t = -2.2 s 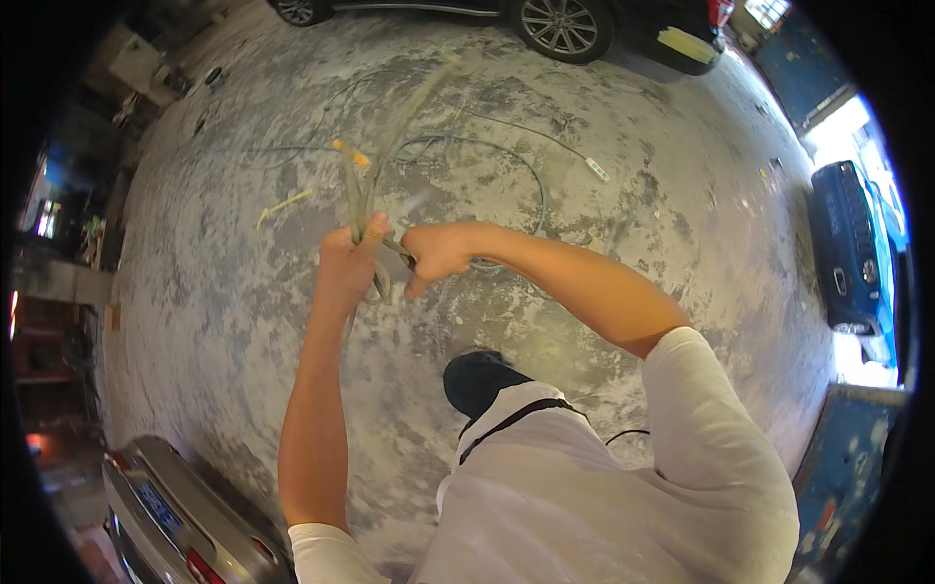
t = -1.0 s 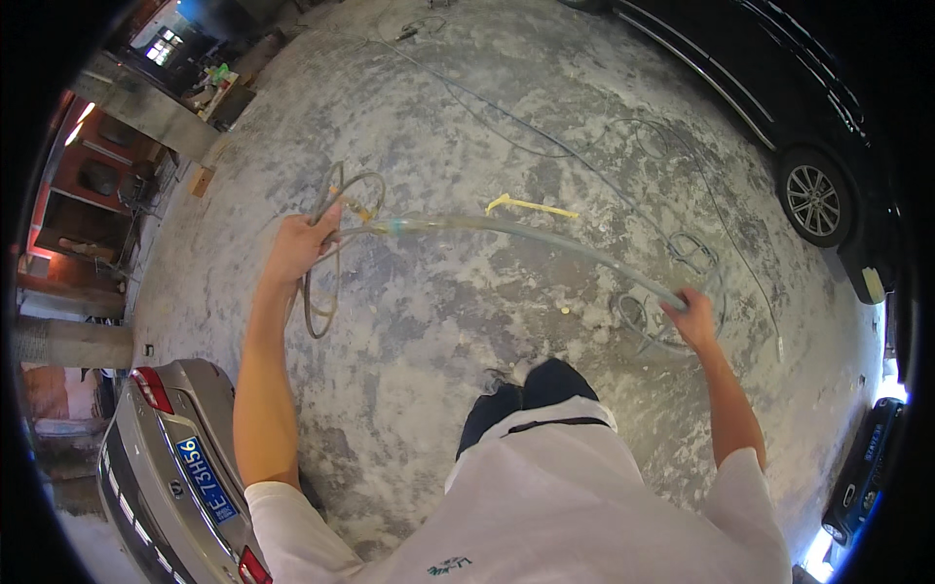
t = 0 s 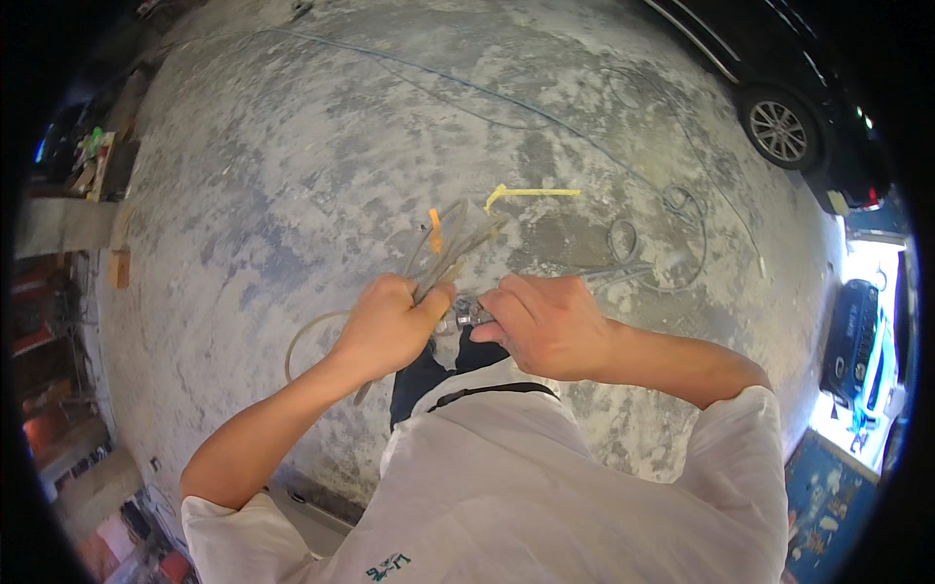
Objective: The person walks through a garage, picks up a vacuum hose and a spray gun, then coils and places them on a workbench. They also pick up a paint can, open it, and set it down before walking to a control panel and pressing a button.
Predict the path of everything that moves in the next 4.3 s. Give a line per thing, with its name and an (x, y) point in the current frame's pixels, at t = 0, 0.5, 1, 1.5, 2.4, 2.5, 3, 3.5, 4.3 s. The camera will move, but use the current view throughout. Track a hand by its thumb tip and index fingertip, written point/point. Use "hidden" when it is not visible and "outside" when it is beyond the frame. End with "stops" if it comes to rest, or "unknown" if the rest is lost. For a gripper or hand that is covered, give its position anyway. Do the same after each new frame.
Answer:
coiled thin hose with orange air gun: (432, 270) (391, 222) (416, 252) (396, 239) (395, 206) (369, 218) (272, 176) (317, 111) (80, 207)
long blue-grey air hose: (621, 263) (484, 295) (511, 306) (555, 328) (531, 286) (523, 297) (425, 349) (405, 328) (303, 238)
left hand: (452, 290)/(415, 335) (402, 305)/(371, 299) (418, 284)/(376, 293) (420, 250)/(390, 286) (418, 209)/(367, 265) (402, 226)/(352, 289) (285, 251)/(275, 306) (319, 169)/(306, 221) (70, 207)/(77, 203)
right hand: (484, 333)/(503, 314) (420, 340)/(433, 344) (443, 349)/(445, 328) (449, 327)/(468, 310) (444, 300)/(471, 292) (442, 317)/(464, 311) (383, 360)/(392, 363) (359, 271)/(389, 276) (526, 272)/(520, 265)

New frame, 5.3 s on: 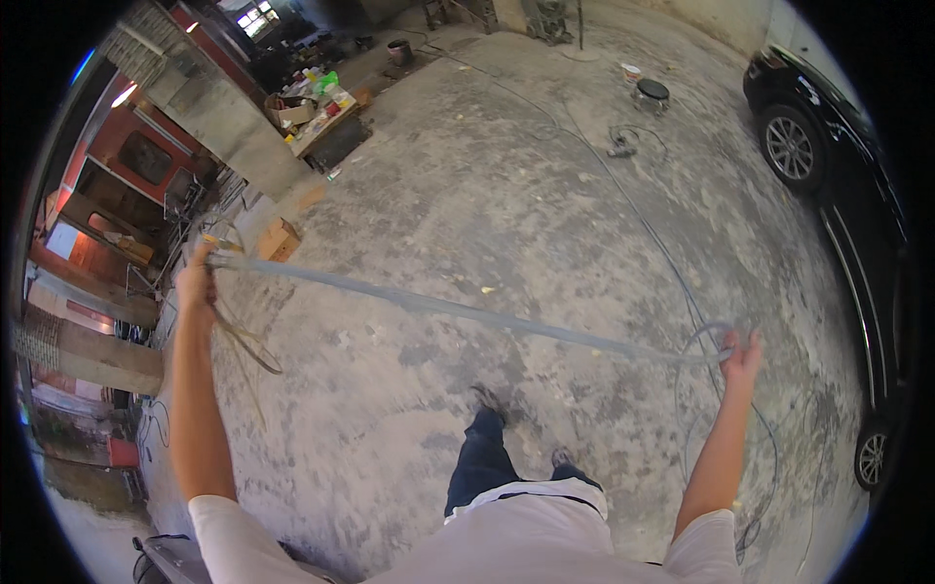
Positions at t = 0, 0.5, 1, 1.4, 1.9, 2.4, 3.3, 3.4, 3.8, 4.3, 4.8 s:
coiled thin hose with orange air gun: (222, 292) (207, 268) (201, 257) (198, 251) (227, 197) (236, 174) (277, 131) (282, 115) (314, 97) (267, 96) (274, 120)
long blue-grey air hose: (511, 323) (463, 222) (343, 111) (250, 114) (273, 101) (319, 87) (349, 91) (345, 88) (360, 92) (473, 166) (473, 166)
left hand: (208, 244)/(206, 272) (254, 237)/(266, 235) (204, 239)/(209, 249) (193, 242)/(196, 248) (222, 191)/(223, 199) (229, 171)/(231, 177) (280, 132)/(279, 137) (285, 116)/(284, 121) (314, 99)/(310, 107) (266, 95)/(265, 99) (285, 120)/(283, 117)
right hand: (756, 335)/(735, 333) (623, 179)/(622, 184) unknown

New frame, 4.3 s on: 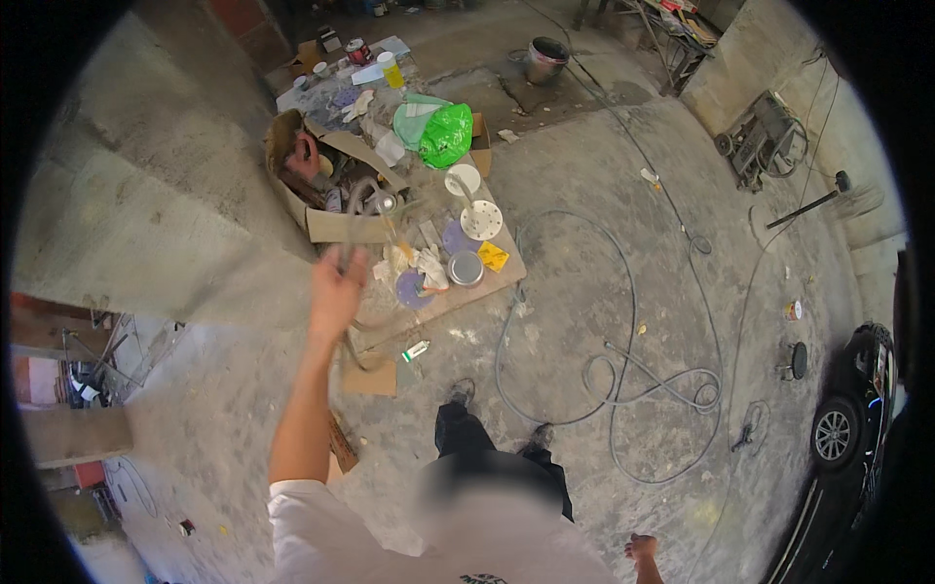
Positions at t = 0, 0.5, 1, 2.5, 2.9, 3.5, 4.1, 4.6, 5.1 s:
coiled thin hose with orange air gun: (373, 248) (334, 187) (354, 195) hidden hidden hidden hidden hidden hidden
grey extension cord with white power strip: (733, 365) (733, 365) (733, 365) (733, 365) (733, 365) (774, 402) (842, 407) (855, 399) (867, 358)
left hand: (366, 251)/(361, 266) (368, 206)/(360, 187) (361, 228)/(345, 212) (729, 412)/(723, 407) (726, 399)/(721, 398) (756, 408)/(752, 408) (821, 378)/(816, 381) (854, 337)/(842, 344) (852, 320)/(852, 320)
right hand: (629, 537)/(629, 542) (589, 544)/(592, 551) (561, 572)/(559, 580) (720, 517)/(713, 522) (719, 416)/(717, 419) (773, 430)/(770, 431) (861, 467)/(857, 470) unknown

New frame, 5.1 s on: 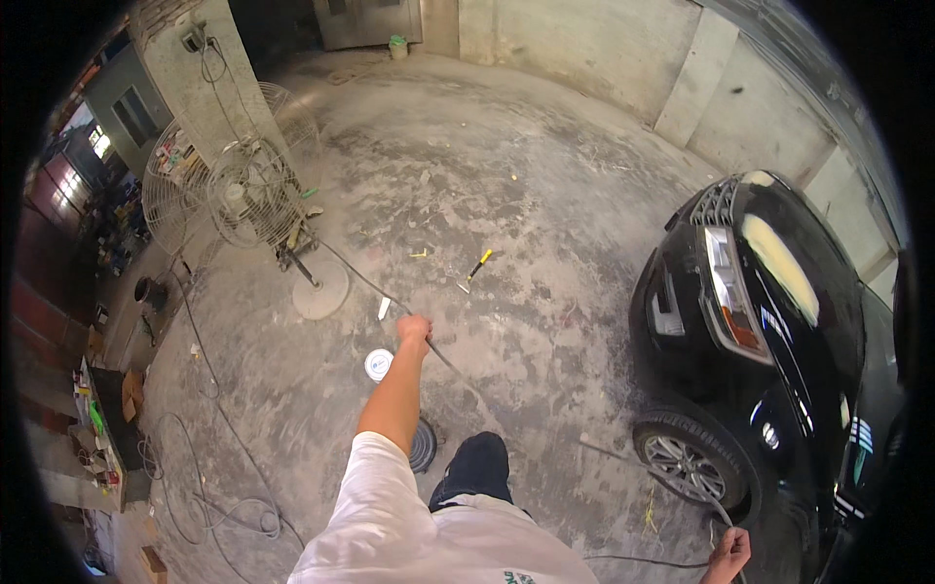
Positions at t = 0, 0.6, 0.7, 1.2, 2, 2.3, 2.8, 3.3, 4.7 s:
grey extension cord with white power strip: (475, 394) (534, 180) (543, 203) (530, 213) (539, 141) (508, 185) (472, 115) (456, 139) (376, 142)
left hand: (419, 319)/(425, 317) (581, 214)/(582, 225) (624, 252)/(621, 265) (684, 292)/(678, 301) (576, 140)/(564, 142) (364, 118)/(368, 136) (533, 202)/(523, 211) (431, 101)/(433, 117) (396, 203)/(406, 217)
right hand: (731, 530)/(726, 539) (645, 330)/(644, 338) (640, 331)/(639, 344) (678, 382)/(673, 390) (658, 351)/(658, 365) (577, 224)/(578, 223) (414, 54)/(422, 61) (456, 43)/(463, 52) (360, 72)/(363, 77)

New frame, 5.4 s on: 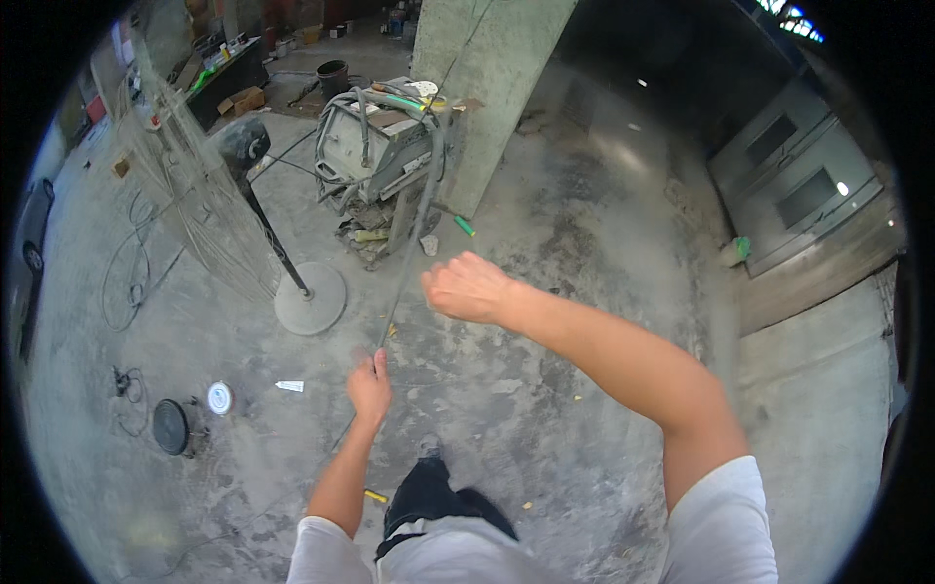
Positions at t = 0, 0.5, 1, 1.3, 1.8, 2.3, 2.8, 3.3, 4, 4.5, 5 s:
grey extension cord with white power strip: (402, 285) (401, 207) (393, 224) (435, 209) (425, 165) (393, 197) (409, 210) (397, 108) (301, 115) (300, 124) (311, 89)
left hand: (380, 348)/(376, 369) (445, 226)/(431, 252) (393, 259)/(381, 282) (439, 210)/(427, 233) (448, 178)/(440, 192) (420, 196)/(416, 214) (390, 215)/(385, 219) (436, 72)/(398, 86) (372, 53)/(382, 81) (397, 61)/(385, 78) (386, 17)/(370, 43)
right hand: (433, 297)/(451, 290) (435, 143)/(428, 170) outside (509, 69)/(494, 83) (445, 43)/(447, 71) (411, 74)/(408, 99) (478, 5)/(448, 14) (412, 123)/(406, 141) outside/(413, 2) outside (392, 63)/(377, 63)

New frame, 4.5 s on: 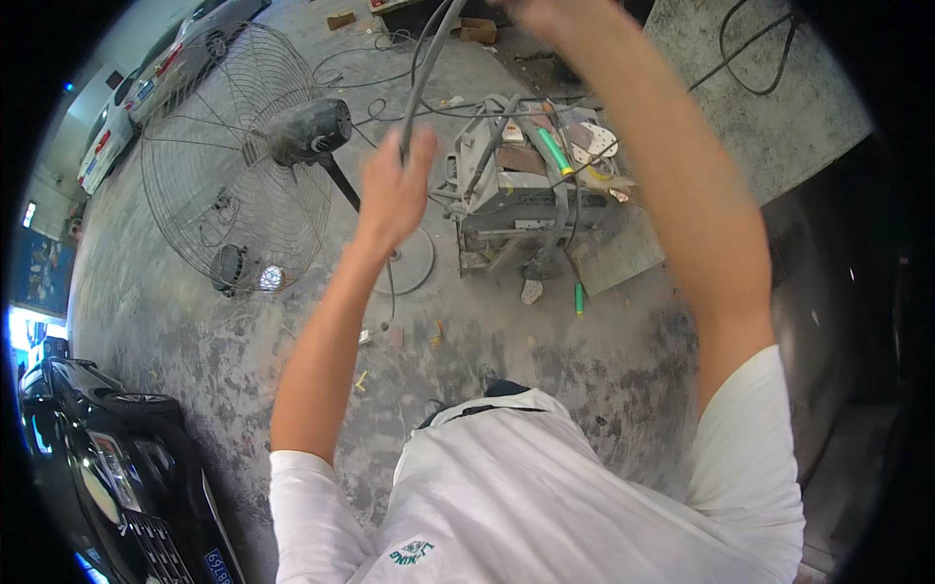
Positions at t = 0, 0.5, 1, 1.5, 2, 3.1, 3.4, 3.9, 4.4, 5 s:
grey extension cord with white power strip: (409, 117) (441, 78) (499, 136) (501, 172) (515, 185) (508, 178) stops
scraper with yellow and black handle: (314, 419) (314, 419) (314, 419) (314, 419) (314, 419) (314, 419) (318, 411) (306, 401) (464, 287) (542, 131)
left hand: (424, 136)/(425, 147) (418, 47)/(397, 89) (491, 93)/(489, 118) (365, 328)/(368, 335) (362, 481)/(368, 488) (319, 425)/(322, 429) (323, 422)/(321, 424) (316, 402)/(322, 409) (253, 396)/(259, 401) (271, 398)/(272, 404)
right hand: outside (433, 130)/(435, 112) (444, 206)/(461, 216) (464, 116)/(461, 137) (493, 157)/(498, 160) (338, 397)/(344, 400) (315, 407)/(319, 410) (316, 406)/(327, 401) (464, 323)/(488, 339) (544, 156)/(555, 163)

